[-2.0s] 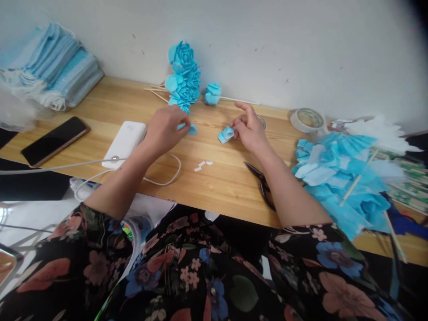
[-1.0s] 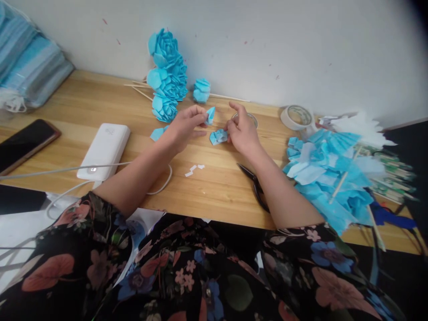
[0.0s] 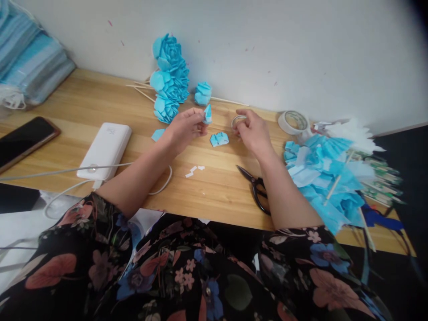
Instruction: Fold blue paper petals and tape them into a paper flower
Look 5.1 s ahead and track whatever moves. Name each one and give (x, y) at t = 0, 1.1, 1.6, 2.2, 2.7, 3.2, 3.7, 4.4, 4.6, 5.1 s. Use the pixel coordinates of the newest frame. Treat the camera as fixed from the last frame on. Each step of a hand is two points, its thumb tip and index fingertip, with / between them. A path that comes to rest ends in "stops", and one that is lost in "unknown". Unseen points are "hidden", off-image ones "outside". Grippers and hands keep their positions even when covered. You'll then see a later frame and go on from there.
blue paper petal: (207, 114) (219, 126) (213, 117) (214, 119) (211, 120) (211, 121) (212, 121) (217, 120) (217, 122) (212, 124)
left hand: (207, 116)/(203, 119) (221, 131)/(215, 134) (213, 124)/(209, 128) (213, 127)/(210, 130) (213, 127)/(210, 129) (212, 127)/(211, 130) (213, 128)/(212, 131) (216, 128)/(212, 132) (217, 123)/(214, 125) (212, 119)/(209, 123)
right hand: (235, 123)/(231, 112) (221, 122)/(217, 109) (222, 122)/(219, 123) (223, 123)/(220, 115) (219, 124)/(215, 127) (219, 125)/(215, 131) (220, 125)/(216, 131) (219, 121)/(220, 107) (215, 124)/(218, 105) (221, 119)/(219, 111)

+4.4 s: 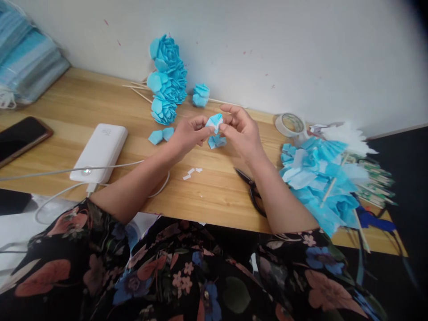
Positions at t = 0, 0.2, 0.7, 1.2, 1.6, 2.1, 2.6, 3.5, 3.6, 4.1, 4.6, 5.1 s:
blue paper petal: (215, 122) (215, 125) (210, 126) (213, 125) (214, 126) (216, 126) (211, 128) (210, 128) (211, 129) (212, 129) (213, 132) (212, 128)
left hand: (214, 130)/(210, 134) (215, 125)/(212, 127) (210, 121)/(207, 125) (211, 125)/(209, 128) (211, 126)/(210, 128) (214, 126)/(211, 128) (211, 122)/(208, 128) (209, 118)/(206, 124) (211, 118)/(207, 126) (214, 128)/(211, 131) (211, 116)/(210, 127) (208, 121)/(205, 125)
right hand: (217, 123)/(218, 109) (213, 126)/(216, 107) (219, 121)/(218, 113) (217, 125)/(216, 135) (216, 127)/(217, 136) (216, 127)/(217, 136) (215, 128)/(215, 137) (226, 114)/(222, 120) (218, 117)/(218, 112) (208, 127)/(211, 114) (212, 129)/(212, 112) (222, 119)/(220, 127)

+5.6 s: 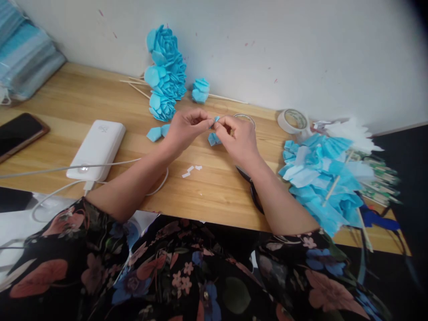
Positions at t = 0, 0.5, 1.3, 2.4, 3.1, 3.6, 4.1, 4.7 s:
blue paper petal: (216, 121) (215, 119) (214, 120) (203, 115) (208, 123) (218, 111) (213, 112) (211, 114)
white tape backing strip: hidden hidden hidden (198, 151) (204, 159) stops
left hand: (214, 121)/(212, 125) (213, 121)/(213, 125) (212, 122)/(213, 125) (196, 104)/(195, 110) (206, 111)/(201, 118) (217, 116)/(209, 124) (209, 120)/(206, 125) (209, 124)/(207, 127)
right hand: (215, 125)/(218, 134) (215, 125)/(218, 134) (217, 127)/(218, 135) (205, 153)/(197, 152) (210, 120)/(213, 130) (222, 114)/(223, 124) (227, 111)/(226, 114) (217, 122)/(215, 128)

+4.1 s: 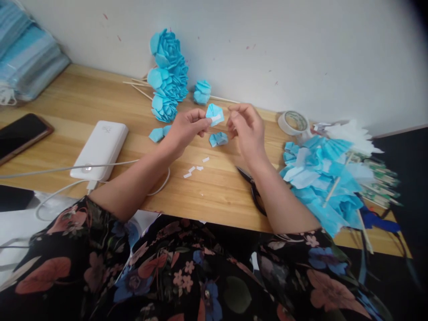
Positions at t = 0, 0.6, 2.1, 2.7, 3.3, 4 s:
right hand: (228, 113)/(227, 115) (219, 123)/(216, 129) (219, 122)/(213, 129) (216, 121)/(216, 105) (216, 122)/(215, 105) (221, 117)/(221, 104)

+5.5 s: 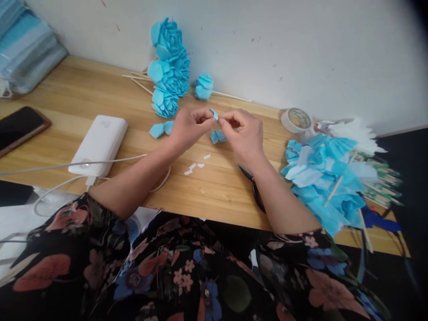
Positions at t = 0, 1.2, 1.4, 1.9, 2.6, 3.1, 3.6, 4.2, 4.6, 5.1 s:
blue paper petal: (215, 115) (218, 110) (213, 105) (214, 103) (241, 100) (250, 104) (248, 122) stops
white tape backing strip: hidden (226, 112) (234, 108) (206, 182) stops
left hand: (211, 122)/(209, 129) (211, 119)/(208, 125) (206, 115)/(203, 122) (207, 113)/(204, 121) (209, 117)/(215, 116) (219, 129)/(213, 129) (217, 129)/(214, 131) (217, 129)/(211, 130) (209, 129)/(209, 131) (208, 126)/(211, 119)
right hand: (220, 119)/(218, 126) (232, 107)/(227, 117) (238, 101)/(229, 116) (230, 120)/(220, 124) (249, 94)/(244, 108) (257, 96)/(257, 109) (251, 121)/(252, 128) (252, 120)/(253, 127) (252, 121)/(253, 127) (250, 123)/(252, 129)

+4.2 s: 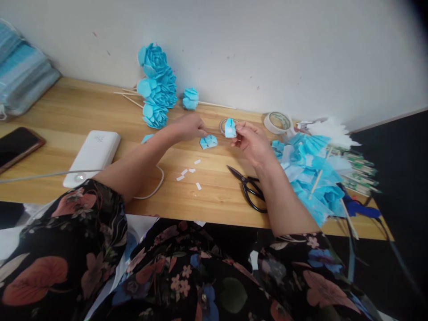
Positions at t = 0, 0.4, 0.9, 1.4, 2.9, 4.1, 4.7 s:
blue paper petal: (230, 128) (230, 128) (229, 129) (217, 148) (220, 143) (214, 146) (210, 141)
joined blue paper petals: (209, 142) (207, 139) (205, 136) (205, 137) (205, 146) (203, 150) (203, 150)
left hand: (205, 135)/(201, 137) (198, 136)/(199, 138) (197, 133)/(199, 127) (197, 137)/(201, 127) (194, 147)/(193, 149) (195, 150)/(192, 153) (195, 150)/(189, 151)
right hand: (234, 126)/(236, 132) (233, 127)/(237, 132) (232, 129)/(235, 133) (219, 142)/(221, 146) (222, 138)/(223, 142) (216, 142)/(217, 147) (217, 132)/(217, 144)

